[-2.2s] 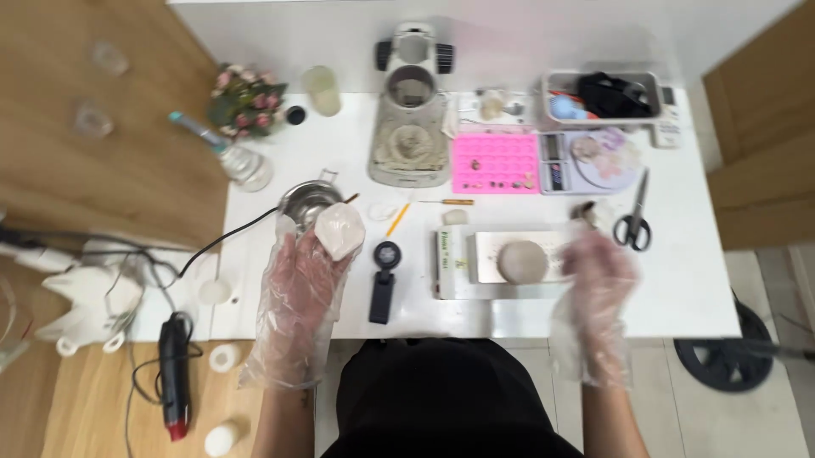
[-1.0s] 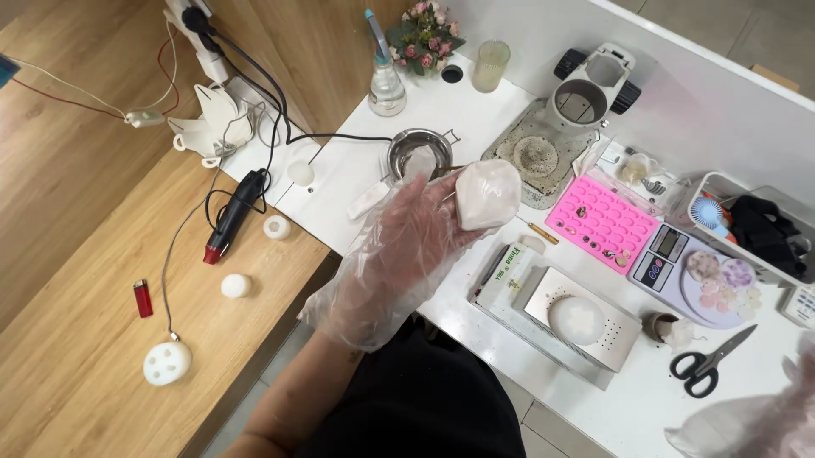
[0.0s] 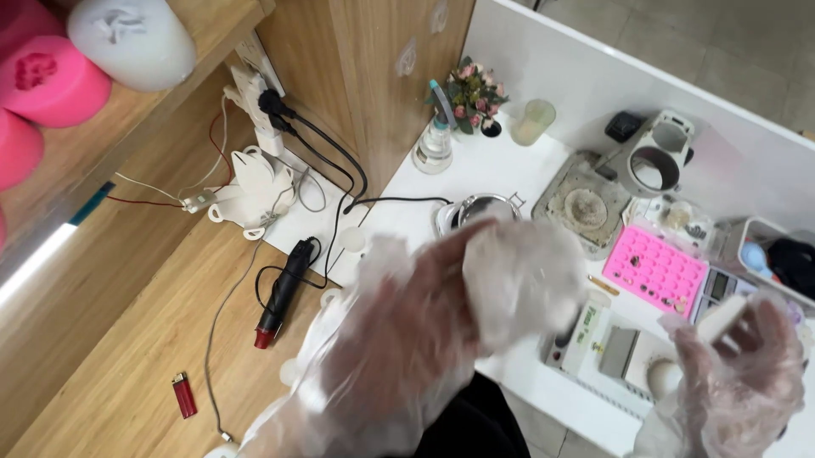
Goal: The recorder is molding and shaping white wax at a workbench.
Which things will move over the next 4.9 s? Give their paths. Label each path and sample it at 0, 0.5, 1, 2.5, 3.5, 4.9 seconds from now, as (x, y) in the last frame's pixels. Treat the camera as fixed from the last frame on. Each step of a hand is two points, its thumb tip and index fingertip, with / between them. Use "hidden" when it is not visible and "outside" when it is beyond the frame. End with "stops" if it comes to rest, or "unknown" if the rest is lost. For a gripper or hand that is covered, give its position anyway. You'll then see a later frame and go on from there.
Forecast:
white silicone veiner mold, textured base half: (522, 280) (494, 263) (476, 247) (430, 237) (479, 222) (501, 228)
white silicone veiner mold, smooth top half: (721, 318) (537, 263) (554, 252) (534, 314) stops
long gold spoon: (532, 230) (532, 230) (532, 230) (497, 235) (529, 222) (536, 227)
left hand: (373, 257)/(489, 225) (449, 237)/(491, 231) (398, 227)/(463, 218) (391, 213)/(427, 220) (450, 200)/(475, 204) (470, 208)/(494, 208)
right hand: (676, 324)/(757, 296) (525, 281)/(560, 206) (532, 300)/(576, 198) (526, 228)/(534, 244) (571, 233)/(566, 248) (576, 239)/(571, 261)

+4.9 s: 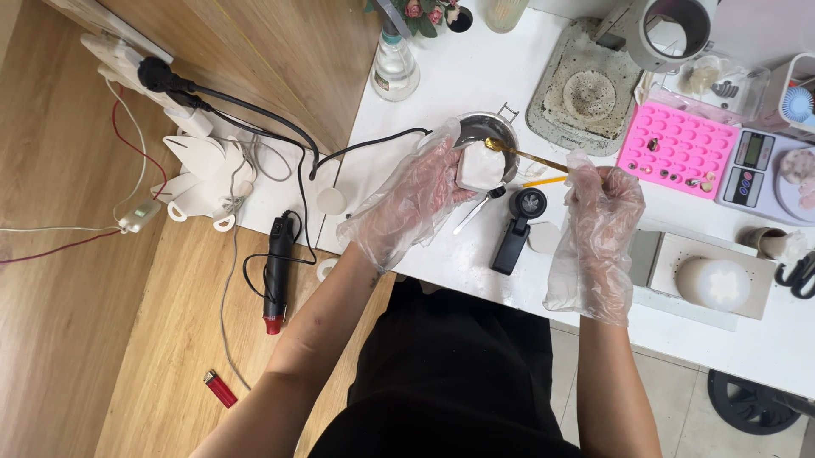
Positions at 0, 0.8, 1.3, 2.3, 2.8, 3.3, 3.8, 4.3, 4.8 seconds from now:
white silicone veiner mold, textured base half: (481, 167) (476, 158) (474, 154) (485, 157) (479, 157) (468, 150) (461, 147) (460, 150) (446, 147)
long gold spoon: (527, 155) (512, 151) (528, 146) (509, 167) (503, 180) (506, 181) (509, 175) (499, 173) (515, 159)
left hand: (436, 152)/(471, 139) (429, 148)/(454, 123) (433, 134)/(462, 130) (440, 136)/(475, 137) (433, 145)/(457, 134) (420, 145)/(448, 133) (414, 137)/(452, 134) (413, 138)/(455, 141) (397, 138)/(439, 133)
right hand: (580, 161)/(577, 188) (571, 160)/(565, 185) (588, 160)/(583, 182) (568, 168)/(568, 188) (561, 176)/(562, 202) (571, 180)/(572, 199) (573, 178)/(575, 199) (564, 183)/(564, 196) (580, 170)/(576, 188)

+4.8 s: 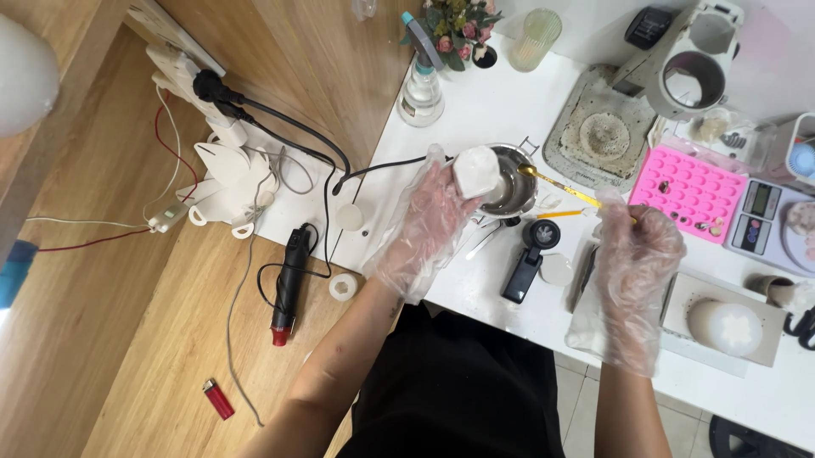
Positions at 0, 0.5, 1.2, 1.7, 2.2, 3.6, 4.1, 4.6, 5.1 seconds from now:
white silicone veiner mold, textured base half: (476, 172) (442, 196) (445, 239) (479, 256) (482, 307) (504, 290) (491, 304) (510, 298) (546, 301)
white silicone veiner mold, smooth top half: (555, 268) (555, 268) (560, 264) (564, 259) (501, 291) (511, 278) (495, 300) (513, 298) (549, 302)
long gold spoon: (563, 187) (524, 190) (508, 179) stops
round white mold with flower pattern: (726, 327) (726, 327) (726, 327) (726, 327) (726, 327) (726, 327) (726, 327) (681, 321) (732, 391)
left hand: (431, 160)/(469, 158) (392, 180)/(436, 177) (393, 216)/(441, 215) (427, 233)/(472, 230) (438, 285)/(491, 255) (498, 312)/(507, 269) (487, 310)/(491, 289) (512, 297)/(515, 282) (553, 297)/(553, 279)
right hand: (609, 202)/(603, 219) (566, 183)/(555, 203) (545, 270)/(550, 264) (533, 290)/(569, 245) (496, 338)/(493, 251) (514, 295)/(525, 263) (537, 310)/(540, 284) (646, 334)/(747, 311) (721, 373)/(771, 406)

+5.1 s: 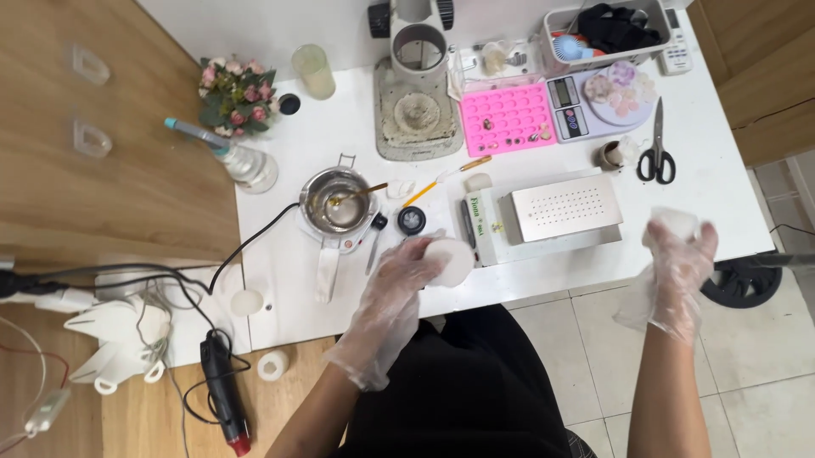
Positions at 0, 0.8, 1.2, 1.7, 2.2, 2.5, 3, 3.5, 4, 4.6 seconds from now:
white silicone veiner mold, textured base half: (447, 262) (545, 207) (559, 200) hidden hidden hidden hidden hidden hidden hidden
white silicone veiner mold, smooth top half: (451, 261) (547, 205) (559, 196) hidden hidden hidden hidden hidden hidden hidden
round white mold with flower pattern: (671, 229) (631, 238) (658, 221) stops
left hand: (444, 256)/(445, 239) (549, 205)/(534, 195) (553, 176)/(542, 159) (605, 214)/(594, 185) (584, 223)/(581, 186) (534, 190)/(504, 169) (512, 196)/(499, 183) (504, 208)/(489, 187) (572, 204)/(542, 162) (580, 205)/(560, 161)
right hand: (645, 222)/(703, 222) (605, 248)/(645, 235) (561, 188)/(581, 149) (526, 200)/(539, 154) (521, 203)/(525, 154) (514, 211)/(511, 163) (518, 209)/(515, 159) (521, 214)/(512, 174) (519, 236)/(516, 197) (532, 258)/(533, 228)

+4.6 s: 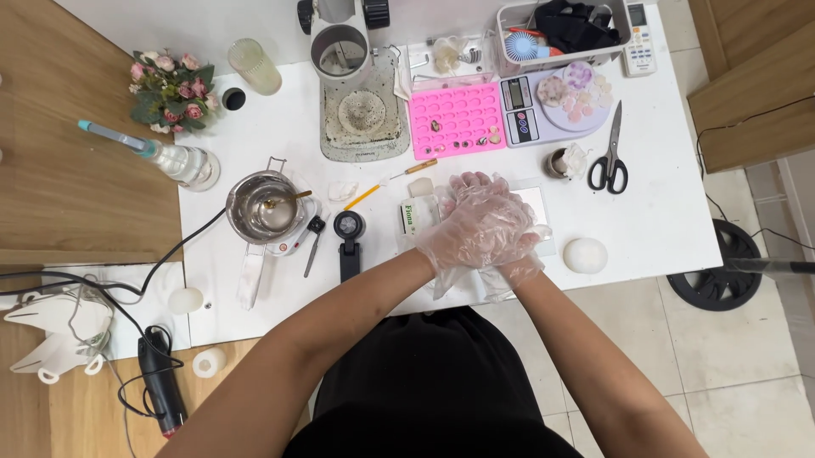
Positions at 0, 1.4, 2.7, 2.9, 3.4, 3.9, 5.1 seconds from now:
white silicone veiner mold, textured base half: hidden hidden (510, 211) (512, 205) (380, 237) (215, 334) (208, 342)
white silicone veiner mold, smooth top half: hidden hidden (514, 205) (516, 199) (384, 232) (228, 325) (209, 338)
left hand: (510, 226)/(494, 179) (545, 241)/(533, 209) (294, 311)/(303, 294) (294, 317)/(305, 306) (298, 250)/(353, 229) (219, 287)/(266, 241) (169, 318)/(229, 261)
right hand: (476, 270)/(479, 239) (491, 241)/(492, 211) (513, 228)/(533, 164) (506, 216)/(529, 163) (408, 257)/(401, 190) (242, 353)/(208, 289) (192, 341)/(215, 264)

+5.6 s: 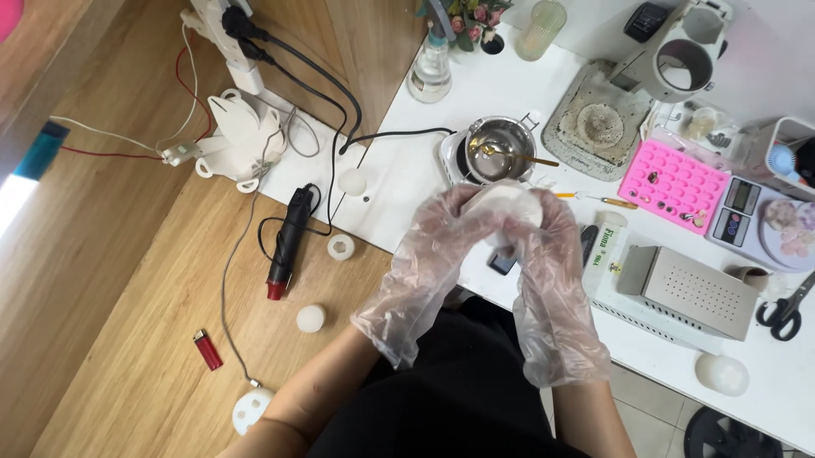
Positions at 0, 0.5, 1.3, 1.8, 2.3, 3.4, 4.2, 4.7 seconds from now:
white silicone veiner mold, textured base half: (503, 210) (494, 201) (498, 208) (505, 218) (480, 223) (483, 232) (479, 228) (474, 228)
white silicone veiner mold, smooth top half: (506, 204) (497, 195) (500, 202) (507, 212) (480, 219) (484, 228) (480, 224) (474, 224)
left hand: (499, 214)/(497, 194) (484, 208)/(482, 195) (494, 209)/(494, 197) (497, 219)/(489, 208) (458, 224)/(453, 203) (463, 229)/(454, 207) (462, 223)/(453, 207) (457, 222)/(451, 208)
right hand: (506, 218)/(512, 201) (506, 212)/(515, 188) (520, 210)/(521, 196) (519, 213)/(517, 200) (489, 219)/(489, 204) (491, 233)/(492, 208) (482, 226)/(478, 210) (476, 225)/(469, 216)

